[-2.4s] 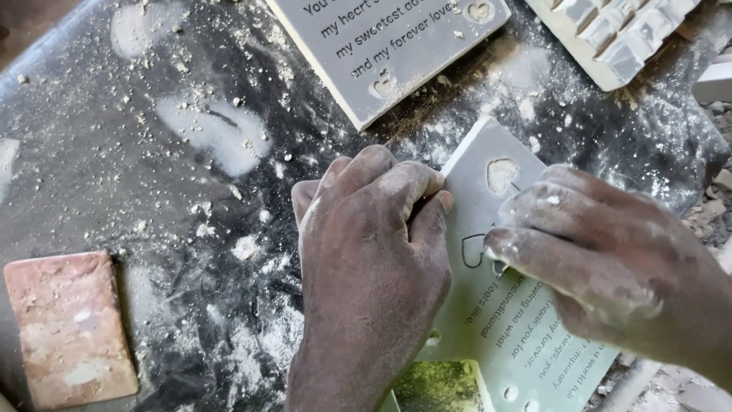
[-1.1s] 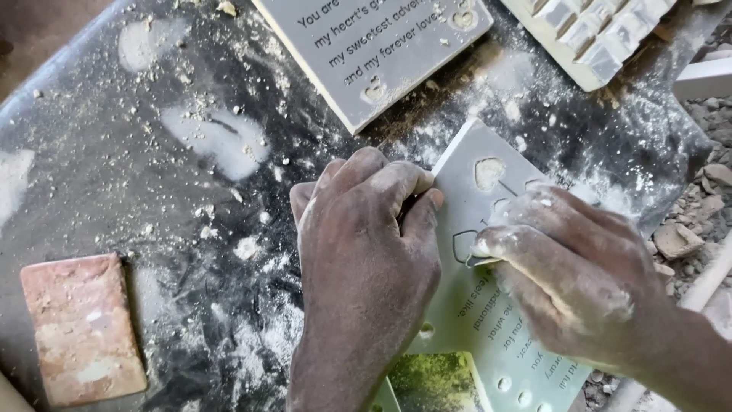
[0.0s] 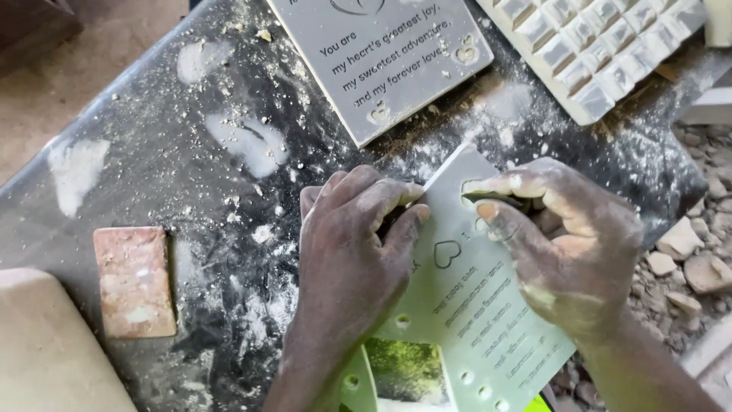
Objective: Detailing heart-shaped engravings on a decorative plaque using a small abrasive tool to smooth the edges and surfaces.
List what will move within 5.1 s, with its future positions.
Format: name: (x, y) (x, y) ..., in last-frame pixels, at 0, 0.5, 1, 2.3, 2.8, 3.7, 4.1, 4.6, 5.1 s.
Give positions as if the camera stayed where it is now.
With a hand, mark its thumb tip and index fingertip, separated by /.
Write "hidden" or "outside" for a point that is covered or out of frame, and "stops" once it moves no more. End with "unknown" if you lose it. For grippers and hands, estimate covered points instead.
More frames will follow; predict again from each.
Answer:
grey engraved plaque with diamond cutout: (457, 300) (454, 305) (467, 313) stops
small folded piece of sandpaper: (494, 199) (482, 211) (427, 323) (439, 299) (406, 313) (424, 279) (434, 278) (442, 259) (443, 254)
left hand: (424, 218)/(419, 198) (552, 253)/(456, 188) (442, 325)/(416, 317) (439, 315)/(420, 293) (404, 323)/(408, 316) (437, 280)/(424, 274) (448, 272)/(436, 277) (442, 267)/(436, 264) (453, 270)/(436, 259)
right hand: (484, 204)/(515, 208) (480, 221)/(487, 192) (330, 185)/(320, 198) (371, 100)/(328, 156) (379, 113)/(333, 168) (385, 127)/(339, 183) (377, 118)/(331, 184) (365, 127)/(326, 187) (361, 141)/(323, 193)

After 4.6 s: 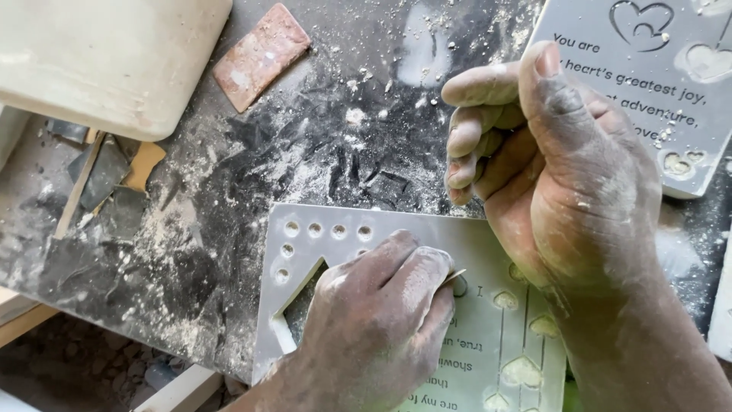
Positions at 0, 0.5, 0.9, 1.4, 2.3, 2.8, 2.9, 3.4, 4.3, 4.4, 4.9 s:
small folded piece of sandpaper: (453, 277) (457, 279) (413, 288) (432, 286) (454, 309) (449, 300) (449, 301) (453, 304) (460, 301) (461, 301) (466, 299)
left hand: (444, 282)/(444, 274) (448, 299)/(447, 274) (425, 299)/(424, 275) (427, 319)/(445, 299) (431, 302)/(440, 291) (442, 306)/(439, 283) (442, 302)/(438, 285) (436, 306)/(442, 282) (426, 314)/(458, 303) (404, 328)/(452, 297) (454, 293)/(462, 282)
right hand: (549, 56)/(452, 97) (530, 70)/(442, 103) (517, 70)/(441, 99) (508, 88)/(437, 108) (507, 83)/(435, 109) (505, 81)/(437, 104) (507, 83)/(438, 104) (496, 90)/(433, 107) (504, 92)/(435, 112) (504, 90)/(433, 110) (502, 83)/(432, 105)

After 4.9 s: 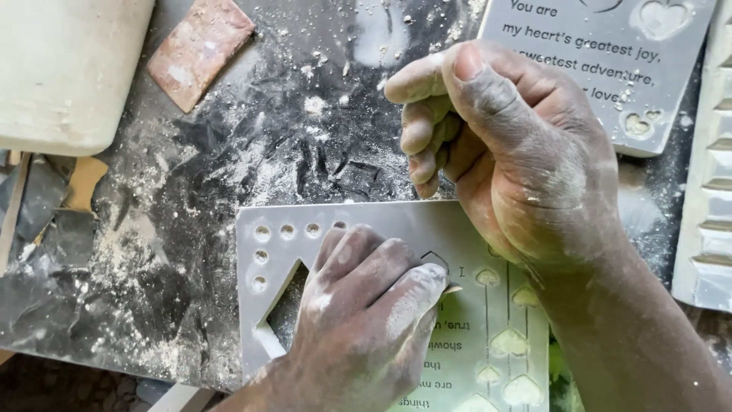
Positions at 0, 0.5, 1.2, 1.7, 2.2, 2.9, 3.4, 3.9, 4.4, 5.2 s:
grey engraved plaque with diamond cutout: (395, 332) (395, 332) (395, 332) (395, 332) (395, 332) (395, 332) (391, 329) (385, 323) (375, 322) (375, 323)
small folded piece of sandpaper: (451, 288) (451, 294) (445, 288) (412, 276) (277, 270) (415, 373) (469, 269) (451, 263) (482, 295) (482, 308)
left hand: (438, 284)/(445, 272) (441, 286)/(441, 282) (449, 277)/(441, 287) (429, 272)/(418, 267) (281, 287)/(269, 257) (383, 378)/(363, 354) (364, 271)/(353, 206) (366, 265)/(350, 204) (353, 252)/(343, 209) (339, 237)/(338, 206)
right hand: (466, 65)/(393, 92) (465, 74)/(396, 100) (463, 57)/(395, 94) (437, 69)/(385, 104) (325, 295)/(357, 262) (402, 390)/(409, 379) (465, 288)/(473, 267) (453, 273)/(464, 252) (463, 314)/(477, 307) (470, 313)/(483, 310)

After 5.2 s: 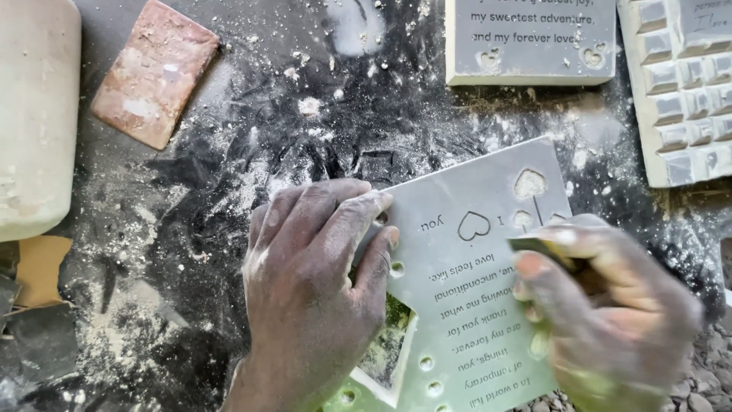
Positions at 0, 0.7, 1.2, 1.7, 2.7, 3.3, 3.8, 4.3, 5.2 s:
grey engraved plaque with diamond cutout: (448, 300) (493, 286) (526, 273) (515, 269) (493, 265) (501, 260) (487, 257) (490, 262) (492, 261)
small folded piece of sandpaper: (538, 248) (518, 265) (505, 276) (483, 268) (452, 345) (473, 323) (488, 270) (481, 282) (476, 281)
left hand: (391, 230)/(378, 200) (389, 310)/(382, 231) (462, 346)/(413, 260) (455, 339)/(414, 263) (421, 336)/(415, 333) (415, 316)/(411, 344) (416, 301)/(413, 336) (426, 291)/(419, 325) (425, 290)/(420, 325)

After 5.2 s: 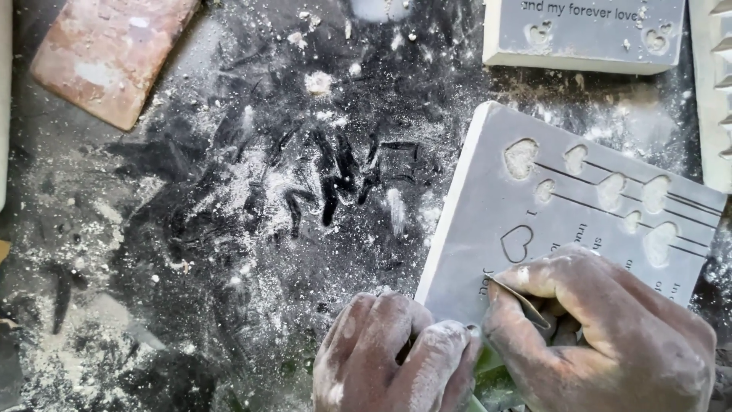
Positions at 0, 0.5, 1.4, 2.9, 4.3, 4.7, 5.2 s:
grey engraved plaque with diamond cutout: (558, 286) (555, 286) (551, 289) (555, 289) (550, 293) (572, 299) (612, 327)
small folded piece of sandpaper: (518, 301) (545, 296) (529, 307) (538, 306) (523, 303) (688, 267) (638, 258)
left hand: (469, 318)/(457, 358) (479, 330)/(461, 354) (458, 322)/(455, 364) (459, 325)/(444, 364) (469, 321)/(454, 359) (490, 349)/(459, 348) (455, 350)/(450, 339)
right hand: (497, 279)/(510, 280) (526, 285)/(542, 295) (513, 310)/(522, 279) (503, 299)/(509, 299) (510, 314)/(503, 282) (657, 281)/(646, 277) (612, 267)/(626, 255)

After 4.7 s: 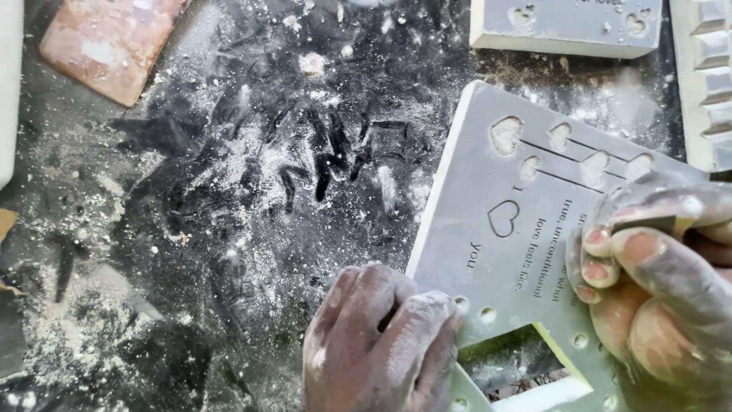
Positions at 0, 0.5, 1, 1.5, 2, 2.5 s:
grey engraved plaque with diamond cutout: (547, 263) (582, 286) (589, 302) (585, 295) (569, 278) (612, 293)
small folded piece of sandpaper: (652, 225) (612, 226) (604, 258) outside outside outside
left hand: (470, 313)/(441, 315) (436, 314)/(431, 302) outside/(456, 381) (563, 405)/(525, 349) outside/(690, 366) outside/(723, 217)
right hand: (624, 239)/(615, 239) (586, 235)/(601, 224) (589, 269)/(599, 249) outside outside outside

